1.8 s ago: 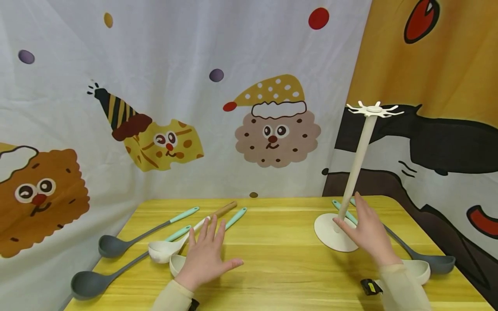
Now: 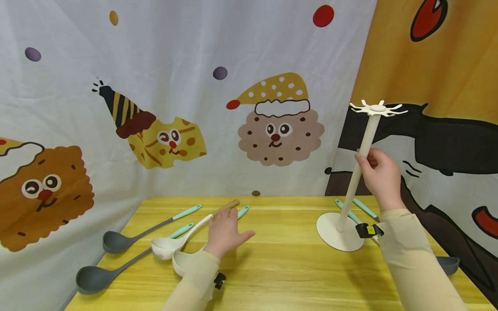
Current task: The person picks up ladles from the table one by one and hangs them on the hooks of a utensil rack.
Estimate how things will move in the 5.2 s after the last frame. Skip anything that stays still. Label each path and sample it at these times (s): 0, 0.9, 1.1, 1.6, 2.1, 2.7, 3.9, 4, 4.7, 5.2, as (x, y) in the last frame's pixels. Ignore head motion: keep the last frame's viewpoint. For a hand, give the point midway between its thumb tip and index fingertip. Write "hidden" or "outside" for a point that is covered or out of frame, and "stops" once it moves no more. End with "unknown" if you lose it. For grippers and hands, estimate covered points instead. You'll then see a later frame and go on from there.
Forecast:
white utensil rack: (358, 171) (332, 170) (318, 170) (292, 175) (283, 178) (275, 185) stops
left hand: (246, 221) (246, 220) (245, 221) (242, 227) (240, 228) (239, 229) (229, 228) stops
right hand: (362, 155) (333, 151) (318, 153) (291, 158) (279, 160) (272, 167) stops

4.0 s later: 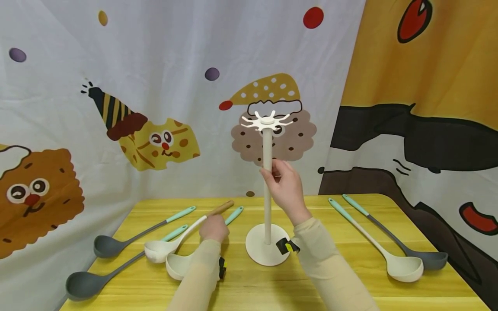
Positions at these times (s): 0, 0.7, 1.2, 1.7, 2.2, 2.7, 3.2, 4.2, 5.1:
white ladle with mint handle: (209, 239) (209, 239) (212, 237) (218, 232) (222, 222) (225, 212) (230, 196) (232, 173) (237, 165)
left hand: (223, 229) (222, 227) (226, 226) (231, 213) (234, 211) (235, 204) (236, 186) (237, 165) (243, 158)

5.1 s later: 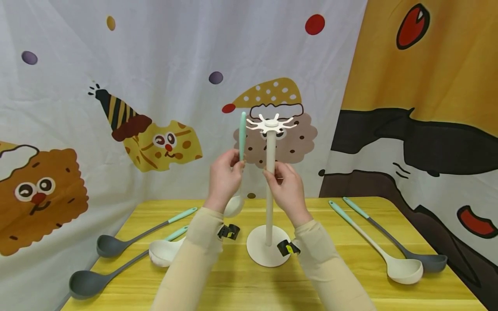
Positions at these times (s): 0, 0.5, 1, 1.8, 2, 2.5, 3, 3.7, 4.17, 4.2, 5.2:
white ladle with mint handle: (240, 166) (245, 168) (250, 173) (253, 173) stops
left hand: (245, 159) (249, 162) (254, 165) (257, 167) (257, 166) (256, 166) (255, 168) (239, 176) (234, 180) (233, 180) (229, 194)

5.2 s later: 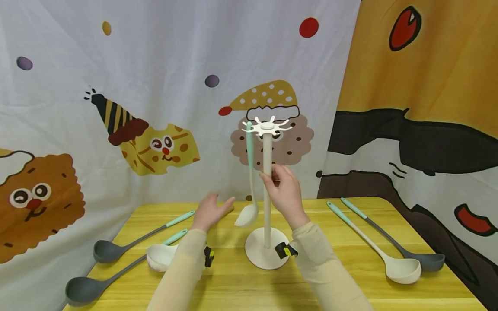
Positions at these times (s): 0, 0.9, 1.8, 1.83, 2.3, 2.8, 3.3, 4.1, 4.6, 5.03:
white ladle with wooden handle: (188, 236) (188, 236) (189, 235) (189, 235) (190, 236) (191, 231) (194, 220) (202, 212) (206, 207) (211, 199)
left hand: (227, 197) (223, 215) (210, 224) (210, 224) (209, 226) (209, 220) (210, 207) (213, 196) (212, 191) (214, 185)

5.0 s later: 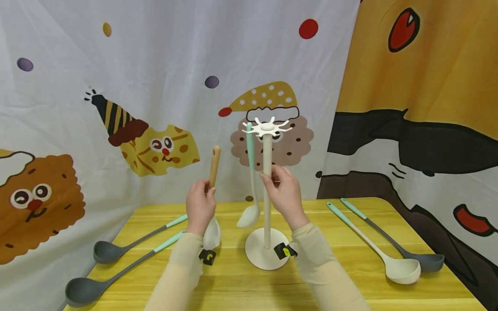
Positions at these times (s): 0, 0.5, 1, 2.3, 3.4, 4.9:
white ladle with wooden handle: (211, 200) (214, 194) (216, 190) (232, 187) (243, 189) (245, 187)
left hand: (214, 185) (216, 180) (218, 178) (236, 175) (247, 179) (248, 191)

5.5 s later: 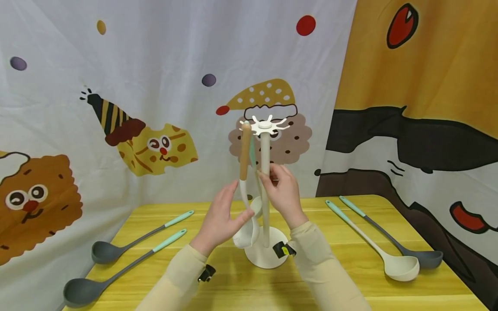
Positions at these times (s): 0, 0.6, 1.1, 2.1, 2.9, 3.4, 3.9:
left hand: (249, 194) (241, 200) (233, 204) (221, 213) (210, 220) (200, 224) (190, 230)

